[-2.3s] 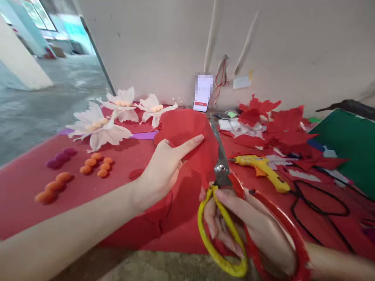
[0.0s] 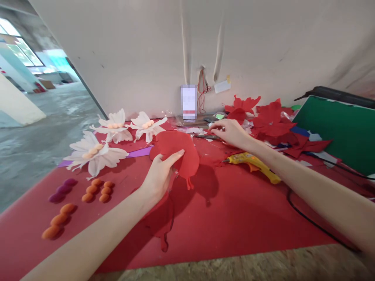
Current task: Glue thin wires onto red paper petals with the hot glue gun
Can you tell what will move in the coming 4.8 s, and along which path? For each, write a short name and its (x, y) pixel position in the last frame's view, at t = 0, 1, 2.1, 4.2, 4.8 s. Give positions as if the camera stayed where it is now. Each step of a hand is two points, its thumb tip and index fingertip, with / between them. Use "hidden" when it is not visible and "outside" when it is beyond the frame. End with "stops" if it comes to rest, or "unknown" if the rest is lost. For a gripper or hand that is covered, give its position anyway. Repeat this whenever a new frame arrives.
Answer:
red paper petal cutout: (178, 152) (214, 220) (210, 223) hidden (222, 221)
left hand: (186, 150)/(183, 151) (203, 197)/(206, 192) (199, 193)/(202, 198) (164, 191)/(163, 191) (206, 227)/(213, 222)
right hand: (206, 135)/(206, 133) (207, 205)/(210, 201) (214, 197)/(206, 199) unknown

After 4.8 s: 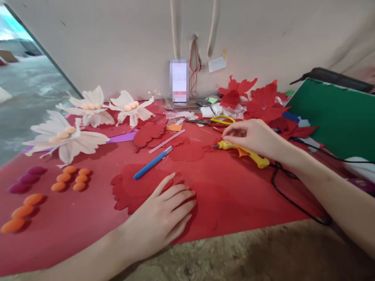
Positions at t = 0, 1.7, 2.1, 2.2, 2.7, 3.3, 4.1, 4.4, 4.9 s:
thin white wire: hidden hidden hidden (187, 91) outside (161, 92) (179, 84) (179, 80) (126, 50)
right hand: (224, 139)/(224, 142) (191, 110)/(191, 104) (190, 107)/(191, 101) (189, 105)/(190, 99) (152, 8)/(145, 3) (159, 95)/(150, 100) (173, 87)/(174, 83) (173, 82)/(175, 79) (137, 51)/(121, 57)

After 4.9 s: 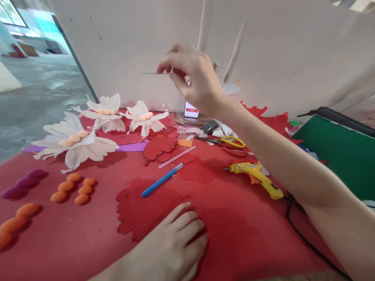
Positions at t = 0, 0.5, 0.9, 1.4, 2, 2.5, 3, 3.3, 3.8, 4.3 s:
red paper petal cutout: (221, 233) (221, 233) (221, 233) (221, 233) (221, 233) (221, 233) (221, 233) (221, 233) (221, 233) (218, 259)
thin white wire: (165, 73) (222, 179) (231, 220) (210, 243) (216, 237) (224, 231) (225, 232) (225, 233) (225, 233) outside
left hand: (203, 250)/(212, 241) (205, 250)/(213, 245) (190, 249)/(212, 239) (192, 242)/(209, 225) (194, 265)/(200, 259) (200, 263)/(200, 262) (202, 262)/(204, 263) (203, 261)/(205, 263) (202, 262)/(205, 261) (183, 217)/(188, 221)
right hand: (175, 76)/(158, 78) (232, 182)/(218, 183) (242, 215)/(233, 221) (217, 234)/(215, 249) (216, 234)/(214, 246) (234, 221)/(233, 227) (234, 223)/(232, 230) (234, 223)/(233, 233) (235, 225)/(232, 232) (238, 245)/(229, 245)

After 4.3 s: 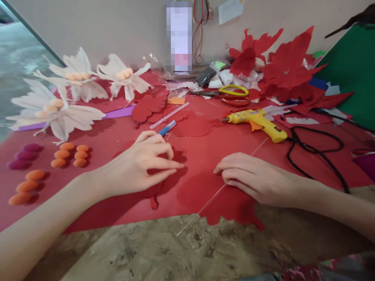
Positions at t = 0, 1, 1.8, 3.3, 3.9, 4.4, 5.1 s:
red paper petal cutout: (214, 195) (199, 175) (198, 170) (181, 163) (187, 160) (194, 161) (194, 161)
thin white wire: (204, 208) (192, 209) (189, 204) (170, 192) (171, 183) (191, 160) (171, 153)
left hand: (173, 165)/(181, 169) (167, 161)/(172, 159) (166, 158)/(171, 153) (159, 143)/(163, 144) (176, 155)/(179, 164) (190, 166)/(193, 171) (185, 147)/(179, 152)
right hand: (228, 180)/(221, 182) (214, 186)/(207, 185) (215, 182)/(208, 180) (193, 169)/(184, 165) (205, 159)/(200, 165) (206, 157)/(198, 163) (224, 91)/(223, 85)

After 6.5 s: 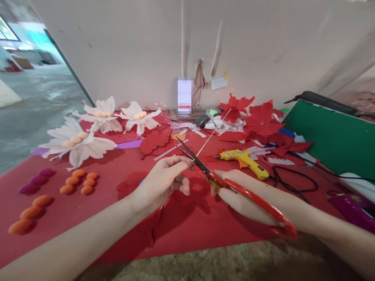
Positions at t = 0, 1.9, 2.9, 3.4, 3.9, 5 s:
scissors with red and yellow handles: (217, 179) hidden (226, 136) stops
red paper petal cutout: (193, 195) (193, 195) (203, 205) (207, 214) stops
thin white wire: (179, 178) (179, 181) (222, 180) (222, 187) (207, 213) (207, 214)
left hand: (192, 162)/(193, 167) (185, 155)/(184, 161) (207, 228)/(207, 210) (188, 208)/(206, 208) (193, 222)/(203, 205) (191, 219)/(202, 217)

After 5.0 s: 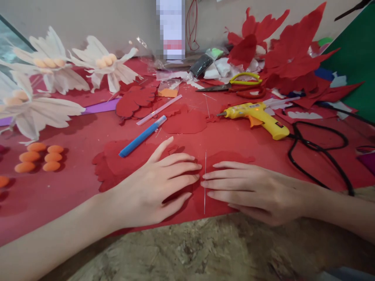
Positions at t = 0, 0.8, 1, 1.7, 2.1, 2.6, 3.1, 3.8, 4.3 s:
thin white wire: (205, 183) (201, 179) (201, 180) (201, 178) stops
yellow hot glue gun: (255, 113) (255, 113) (255, 113) (255, 113) (255, 113) (255, 113) (257, 112) (259, 101) (259, 102)
left hand: (185, 192)/(198, 188) (188, 183)/(199, 177) (188, 183)/(197, 178) (203, 211)/(207, 156) (202, 204)/(207, 156) (204, 211)/(205, 160) (203, 209)/(204, 161) (205, 214)/(204, 162) (215, 143)/(210, 123)
right hand: (233, 205)/(209, 200) (229, 206)/(204, 195) (231, 205)/(205, 196) (232, 204)/(206, 197) (231, 204)/(206, 197) (261, 123)/(258, 126) (263, 119)/(263, 120) (269, 115)/(267, 111) (269, 116)/(267, 113)

